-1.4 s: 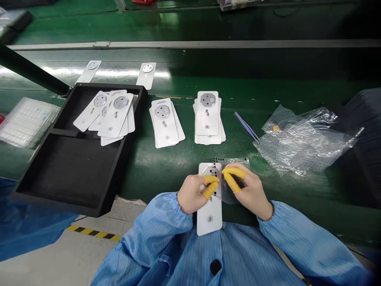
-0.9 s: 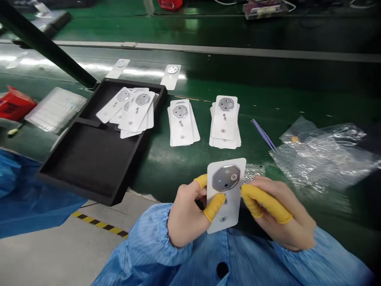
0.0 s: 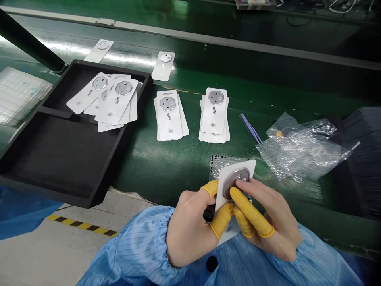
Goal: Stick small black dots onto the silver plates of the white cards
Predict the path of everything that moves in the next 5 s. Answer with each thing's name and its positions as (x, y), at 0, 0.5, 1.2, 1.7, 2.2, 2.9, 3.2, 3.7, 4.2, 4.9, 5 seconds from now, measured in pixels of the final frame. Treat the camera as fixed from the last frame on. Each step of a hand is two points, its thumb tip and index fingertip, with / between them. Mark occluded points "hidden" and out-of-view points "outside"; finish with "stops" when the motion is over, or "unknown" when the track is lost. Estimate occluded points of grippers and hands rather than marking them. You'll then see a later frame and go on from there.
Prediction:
white card with silver plate: (232, 202) (225, 200) (238, 215) (233, 215) (210, 203) (189, 174) (192, 174) stops
purple stick tool: (252, 130) (252, 130) (252, 130) (252, 130) (252, 130) (222, 149) (206, 163) (201, 165) (200, 164) (228, 141) (232, 138)
left hand: (228, 207)/(227, 212) (221, 207)/(218, 216) (244, 210)/(245, 195) (234, 197)/(228, 214) (218, 175)/(210, 189) (181, 169)/(180, 168) (177, 173)/(180, 173) (179, 168)/(179, 173) (178, 168)/(181, 169) (182, 170)/(187, 160) (181, 171)/(187, 164)
right hand: (241, 209)/(235, 198) (230, 209)/(225, 189) (256, 195)/(268, 167) (244, 196)/(264, 169) (239, 168)/(241, 146) (229, 152)/(221, 143) (211, 168)/(201, 158) (210, 171)/(203, 169) (208, 171)/(201, 171) (204, 169)/(209, 181) (205, 169)/(206, 177)

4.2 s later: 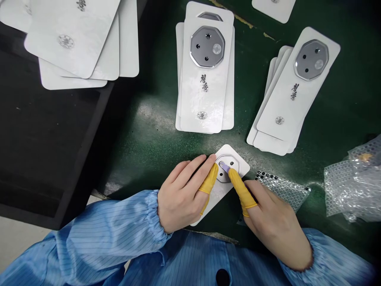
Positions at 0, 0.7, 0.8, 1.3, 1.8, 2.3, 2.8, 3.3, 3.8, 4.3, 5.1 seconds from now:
white card with silver plate: (218, 184) (220, 182) (220, 183) (210, 176) (206, 171) (221, 213) (229, 137) (228, 121) (226, 106) (225, 92) (225, 92)
white card with silver plate: (274, 7) (274, 7) (274, 7) (274, 7) (274, 7) (274, 7) (274, 7) (274, 7) hidden hidden (249, 201)
clear sheet of black dots: (280, 195) (280, 195) (280, 195) (280, 195) (280, 195) (280, 195) (280, 195) (280, 195) (280, 195) (280, 195) (299, 211)
purple stick tool: (231, 172) (292, 153) (302, 150) (357, 132) (342, 142) stops
left hand: (205, 183)/(208, 182) (210, 186)/(219, 171) (208, 187)/(217, 175) (218, 198)/(214, 167) (220, 199)/(216, 162) (271, 237)/(243, 195) unknown
right hand: (250, 199)/(236, 189) (249, 196)/(249, 211) (248, 194)/(241, 200) (351, 146)/(358, 117) (256, 189)/(242, 186) (323, 245)/(281, 192) (369, 234)/(347, 190) (314, 211)/(306, 190) (339, 233)/(351, 215) (294, 204)/(288, 196) (301, 240)/(305, 239)

